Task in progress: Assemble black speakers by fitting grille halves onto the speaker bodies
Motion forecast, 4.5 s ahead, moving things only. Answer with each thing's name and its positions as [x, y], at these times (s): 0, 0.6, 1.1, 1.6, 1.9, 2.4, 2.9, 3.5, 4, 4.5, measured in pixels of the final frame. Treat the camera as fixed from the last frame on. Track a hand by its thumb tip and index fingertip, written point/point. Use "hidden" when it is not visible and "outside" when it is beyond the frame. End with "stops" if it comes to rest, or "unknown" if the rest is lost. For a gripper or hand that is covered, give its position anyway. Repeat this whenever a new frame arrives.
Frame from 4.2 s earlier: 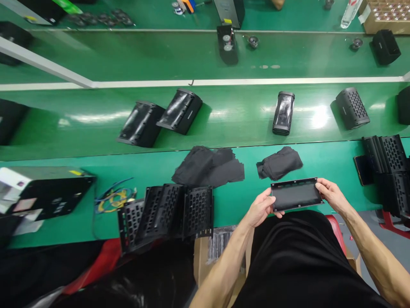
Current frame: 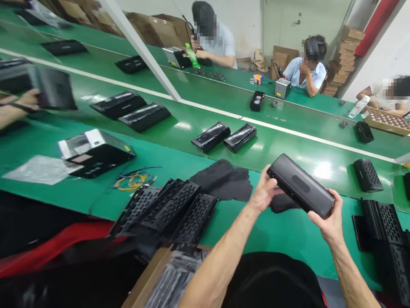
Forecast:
black speaker body: [301, 186] [296, 194] [299, 199] [310, 198] [302, 207] [296, 213] [304, 219] [300, 229] [317, 240] [327, 247]
black grille half with fabric lining: [295, 197] [293, 209] [297, 215] [293, 206] [294, 212] [297, 222] [300, 232] [296, 243] [314, 252] hidden
left hand: [277, 179]/[277, 166] [273, 193]/[274, 168] [279, 200]/[277, 174] [279, 197]/[292, 197] [285, 219]/[285, 182] [290, 219]/[288, 189] [283, 213]/[282, 189] [283, 219]/[280, 202] [299, 246]/[301, 219] [311, 219]/[314, 223]
right hand: [309, 209]/[327, 190] [317, 216]/[326, 188] [316, 219]/[325, 193] [312, 227]/[330, 186] [310, 233]/[310, 196] [305, 244]/[305, 201] [322, 239]/[327, 217] [320, 239]/[322, 226] [335, 238]/[334, 238] [351, 243]/[347, 242]

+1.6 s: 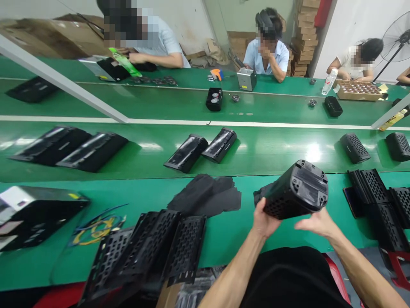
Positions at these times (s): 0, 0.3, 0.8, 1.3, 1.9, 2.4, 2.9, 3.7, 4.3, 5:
black speaker body: [296, 190] [290, 201] [287, 207] [299, 208] [296, 218] [315, 222] [326, 223] [323, 219] [321, 215] [306, 151]
black grille half with fabric lining: [281, 204] [285, 208] [292, 214] [299, 220] [294, 230] [315, 232] hidden hidden [320, 223] [304, 151]
left hand: [266, 198]/[280, 193] [274, 220]/[269, 181] [279, 218]/[274, 187] [272, 214]/[269, 188] [276, 218]/[272, 200] [299, 235]/[297, 208] [306, 205]/[311, 207] [304, 202]/[307, 200] [306, 217]/[300, 197] [274, 179]/[274, 179]
right hand: [300, 221]/[313, 173] [305, 222]/[297, 186] [302, 234]/[294, 194] [315, 226]/[318, 201] [315, 225]/[317, 210] [331, 216]/[331, 215] [346, 215]/[343, 214] [343, 223]/[344, 219] [334, 210]/[331, 207] [315, 159]/[312, 161]

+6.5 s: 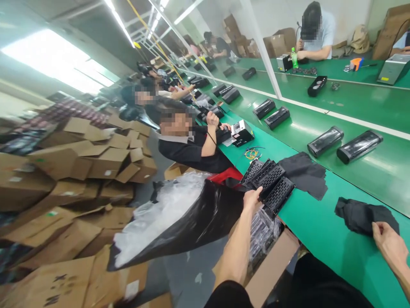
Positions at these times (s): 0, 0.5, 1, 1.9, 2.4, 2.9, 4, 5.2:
black perforated grille half: [269, 179] [267, 178] [333, 219] [372, 248] [374, 248] [376, 255] [381, 262] [384, 266]
black fabric sheet: [368, 217] [392, 232] outside [391, 251] [389, 256] [396, 264] [404, 270] outside
left hand: [260, 189]/[256, 189] [259, 179]/[257, 180] [316, 203]/[309, 198] [365, 234]/[364, 231] [362, 227]/[358, 224] [364, 240]/[359, 225] [359, 236]/[359, 227] [361, 246]/[366, 231]
right hand: [374, 223]/[374, 229] outside/[409, 253] outside [396, 257]/[387, 263] [399, 264]/[399, 257] [395, 270]/[390, 265] outside/[399, 276] outside/[408, 285]

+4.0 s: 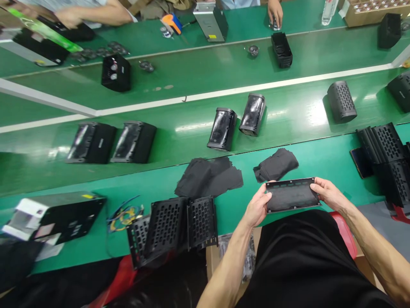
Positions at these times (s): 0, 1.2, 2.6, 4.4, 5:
black speaker body: [253, 115] [253, 115] [253, 115] [328, 115] [308, 157]
black perforated grille half: [292, 194] [293, 197] [293, 193] [251, 178] [282, 175]
black fabric sheet: [292, 196] [292, 199] [293, 194] [248, 179] hidden
left hand: [273, 192]/[275, 182] [274, 201]/[276, 183] [272, 188]/[276, 180] [236, 167]/[261, 166] [267, 175]/[288, 163]
right hand: [309, 185]/[306, 188] [312, 189]/[310, 189] [311, 180]/[307, 184] [337, 111]/[314, 115] [290, 172]/[300, 135]

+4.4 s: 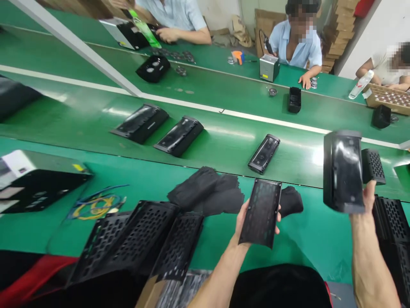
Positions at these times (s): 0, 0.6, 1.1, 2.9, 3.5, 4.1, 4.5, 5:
black speaker body: [344, 171] [309, 252] [293, 250] [333, 238] [312, 257] [307, 262] [306, 267] [304, 264]
black perforated grille half: [261, 212] [288, 232] [289, 239] [304, 238] [308, 275] [304, 281] [303, 285] [302, 274]
left hand: [253, 196]/[277, 204] [284, 218]/[305, 210] [288, 218]/[308, 204] [290, 222]/[301, 211] [283, 259]/[278, 217] [279, 261]/[276, 228] [278, 263]/[274, 233] [282, 247]/[278, 232]
right hand: [361, 177]/[336, 171] [309, 223]/[323, 186] [302, 217]/[314, 184] [314, 253]/[336, 207] [326, 277]/[333, 232] [323, 286]/[325, 247] [322, 282]/[323, 254] [320, 261]/[318, 250]

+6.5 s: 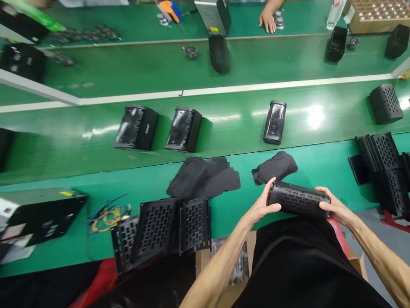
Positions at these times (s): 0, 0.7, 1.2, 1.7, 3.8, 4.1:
black speaker body: [299, 199] [303, 101] [308, 108] [313, 115] stops
black perforated grille half: [299, 199] [303, 98] [308, 106] [314, 114] stops
black perforated grille half: [195, 224] [195, 224] [203, 225] [207, 215] [291, 188] [287, 184]
black fabric sheet: [275, 168] [275, 168] [275, 168] [275, 168] [283, 181] [286, 186]
left hand: [281, 203]/[276, 178] [259, 179]/[259, 181] [188, 245]/[181, 253] [190, 227]/[188, 228] [276, 175]/[278, 173] [273, 178]/[276, 176]
right hand: [319, 203]/[315, 190] [328, 123]/[320, 125] unknown

